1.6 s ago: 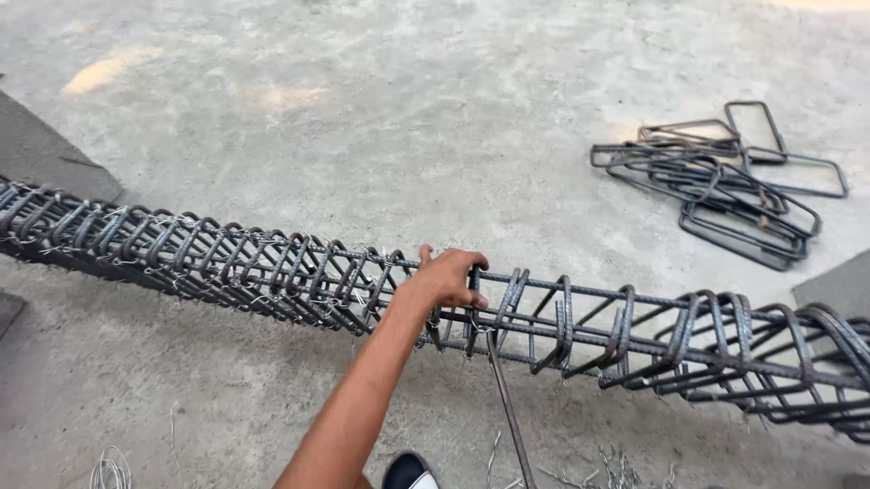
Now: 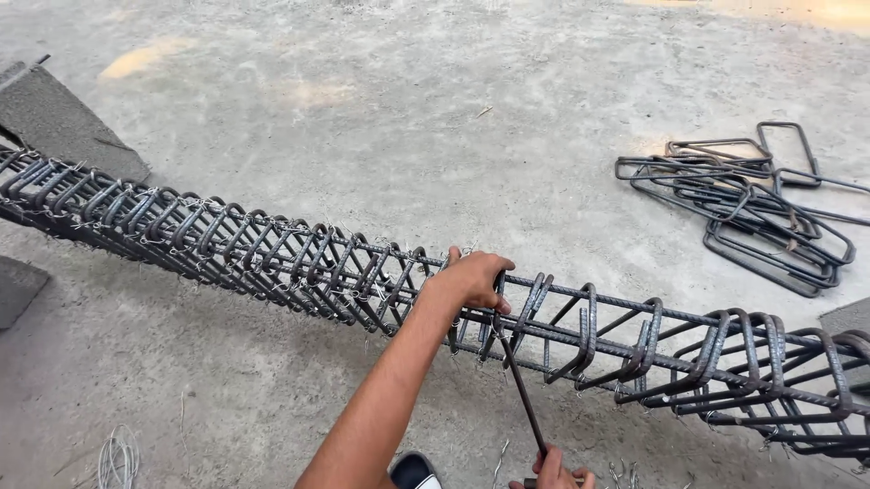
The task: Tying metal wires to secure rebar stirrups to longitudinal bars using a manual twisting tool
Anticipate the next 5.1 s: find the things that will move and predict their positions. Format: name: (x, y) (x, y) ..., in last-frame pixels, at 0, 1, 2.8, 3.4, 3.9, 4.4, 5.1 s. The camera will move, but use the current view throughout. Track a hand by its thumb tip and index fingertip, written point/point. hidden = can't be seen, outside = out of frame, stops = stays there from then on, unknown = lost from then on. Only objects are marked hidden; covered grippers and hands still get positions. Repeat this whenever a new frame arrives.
metal hooked wire twisting tool: (526, 405) (511, 407) (510, 400) (513, 393) (529, 459) outside outside
left hand: (504, 317)/(510, 268) (509, 315)/(515, 269) (496, 303)/(498, 283) (496, 311)/(487, 305) (512, 346)/(492, 310) (514, 335)/(500, 305) (522, 295)/(516, 267)
right hand: (530, 464)/(541, 452) (504, 454)/(499, 455) (512, 438)/(496, 436) (521, 408)/(511, 396) unknown

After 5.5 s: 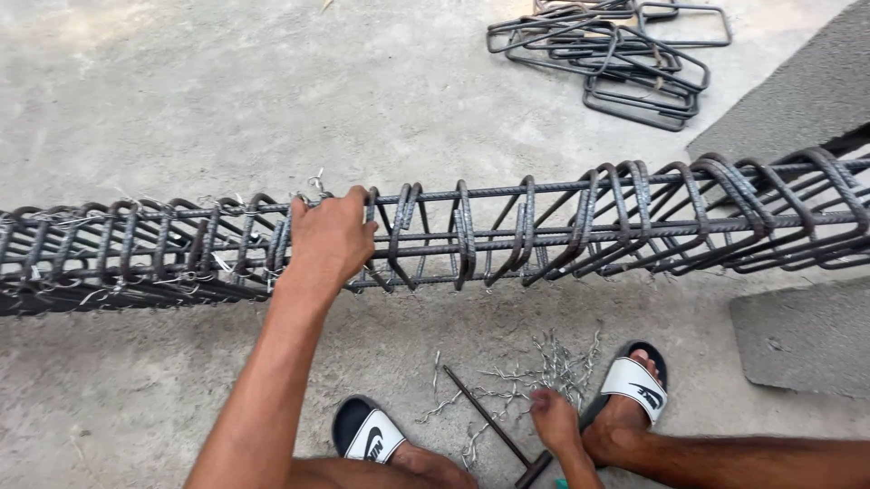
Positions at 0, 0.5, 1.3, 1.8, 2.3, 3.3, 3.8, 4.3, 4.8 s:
short silver tie wire: hidden hidden hidden hidden hidden hidden (602, 323) (594, 318) (509, 306)
left hand: (372, 227)/(358, 203) (369, 225)/(354, 208) (375, 222)/(354, 198) (286, 173)/(286, 177) (299, 192)/(295, 188) (319, 203)/(321, 207) (313, 184)/(309, 187) (352, 195)/(355, 178) (504, 305)/(484, 325)
right hand: (539, 409)/(534, 396) (581, 352)/(594, 351) (587, 332)/(590, 330) (582, 330)/(574, 325) (534, 381)/(523, 372) (578, 323)/(582, 316) (612, 318)/(606, 318) (596, 323)/(590, 315) (530, 311)/(520, 300)

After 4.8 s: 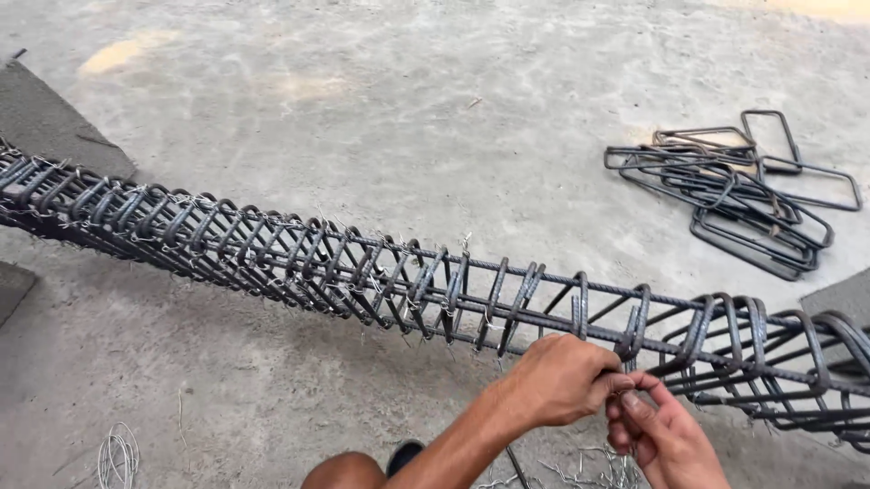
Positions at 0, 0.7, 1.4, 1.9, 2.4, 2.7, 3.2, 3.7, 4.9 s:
short silver tie wire: (618, 386) (551, 294) (504, 262) hidden hidden hidden hidden hidden hidden
left hand: (630, 379)/(602, 393) (490, 258)/(486, 255) (486, 256)/(483, 279) (478, 267)/(480, 278) (488, 265)/(481, 268) (493, 266)/(475, 263) (490, 270)/(474, 261) (486, 267)/(476, 271) (481, 241)/(481, 250)
right hand: (632, 399)/(620, 387) (590, 323)/(596, 322) (543, 282)/(527, 275) (518, 292)/(514, 285) (521, 286)/(514, 277) (519, 289)/(513, 269) (521, 281)/(517, 271) (525, 289)/(525, 288) (532, 282)/(519, 267)

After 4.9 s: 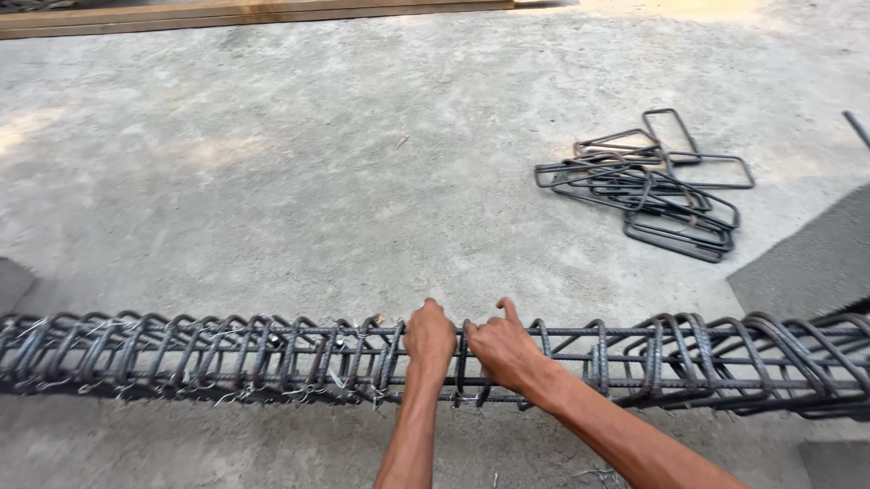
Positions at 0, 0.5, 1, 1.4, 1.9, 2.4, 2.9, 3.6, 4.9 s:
short silver tie wire: hidden (460, 335) (458, 329) (452, 326) (453, 332) (443, 319) (442, 324) (452, 316) (456, 330)
left hand: (435, 312)/(437, 318) (438, 313)/(443, 323) (437, 323)/(442, 330) (442, 321)/(446, 325) (439, 318)/(443, 325) (439, 318)/(442, 322) (466, 339)/(446, 327) (450, 319)/(448, 318) (446, 324)/(440, 322)
right hand: (496, 347)/(480, 332) (495, 339)/(482, 329) (487, 317)/(480, 317) (474, 316)/(472, 314) (468, 346)/(466, 336) (454, 333)/(444, 313) (447, 333)/(439, 319) (455, 326)/(445, 309) (457, 327)/(450, 323)

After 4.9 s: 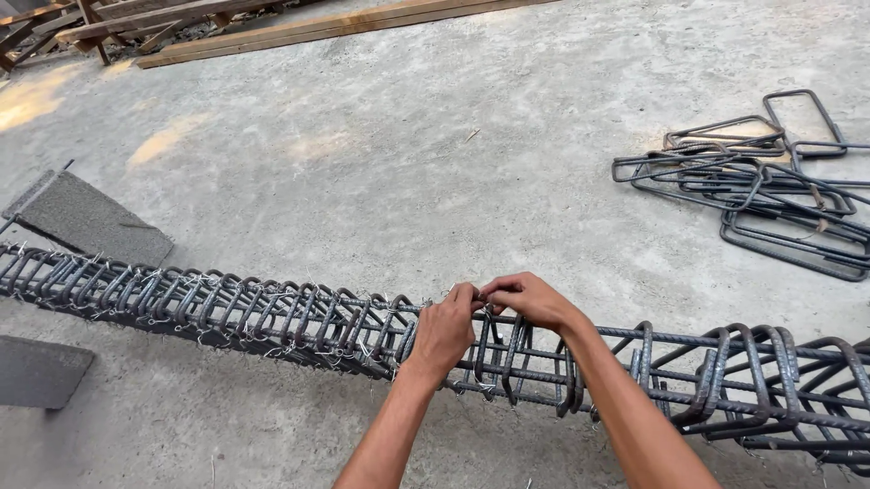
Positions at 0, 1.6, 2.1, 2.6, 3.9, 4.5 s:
metal hooked wire twisting tool: hidden hidden hidden (643, 308) (560, 330) (583, 410)
left hand: (476, 301)/(471, 299) (489, 310)/(487, 298) (487, 310)/(484, 297) (485, 309)/(483, 294) (481, 307)/(490, 299) (484, 310)/(490, 293)

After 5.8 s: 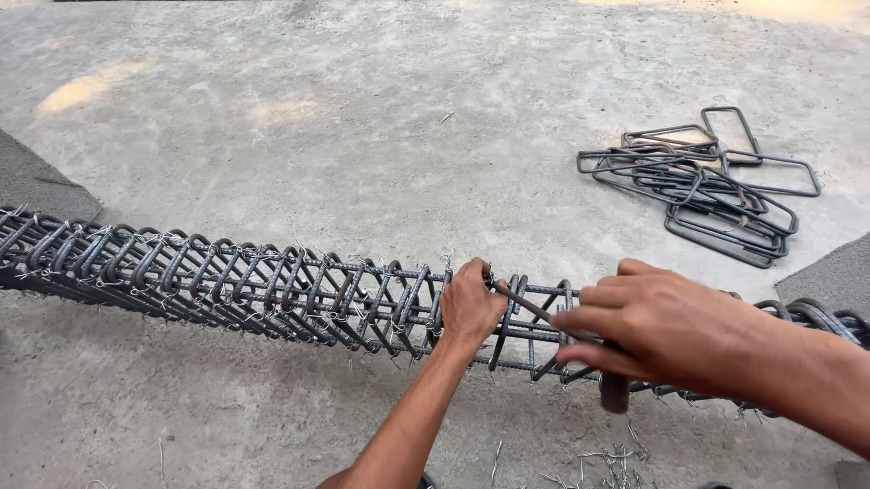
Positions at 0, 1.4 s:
metal hooked wire twisting tool: (551, 319) (552, 249)
right hand: (570, 371)/(566, 335) (586, 204)/(610, 209)

